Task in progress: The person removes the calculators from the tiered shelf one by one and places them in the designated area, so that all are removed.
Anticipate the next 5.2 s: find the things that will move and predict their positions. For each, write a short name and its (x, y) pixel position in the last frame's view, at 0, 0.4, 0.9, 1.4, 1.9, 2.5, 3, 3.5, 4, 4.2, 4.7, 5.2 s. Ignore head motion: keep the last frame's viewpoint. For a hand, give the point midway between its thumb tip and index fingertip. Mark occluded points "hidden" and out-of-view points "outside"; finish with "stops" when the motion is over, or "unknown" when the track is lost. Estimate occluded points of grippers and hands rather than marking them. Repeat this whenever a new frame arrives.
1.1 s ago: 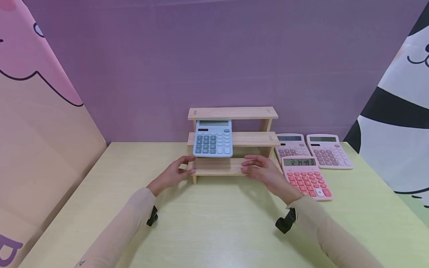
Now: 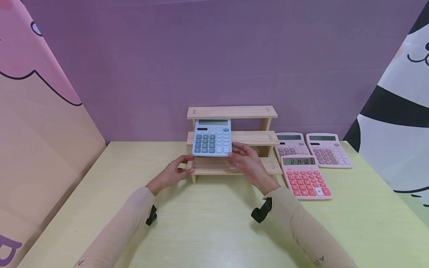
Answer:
light blue calculator: (212, 138) (212, 138) (212, 138) (212, 138) (213, 139) (214, 139) (215, 135) (221, 136) (231, 139) (237, 139) (250, 139) (262, 140)
right hand: (238, 149) (237, 147) (237, 147) (238, 148) (238, 149) (239, 150) (241, 147) (248, 149) (257, 151) (261, 151) (274, 152) (287, 152)

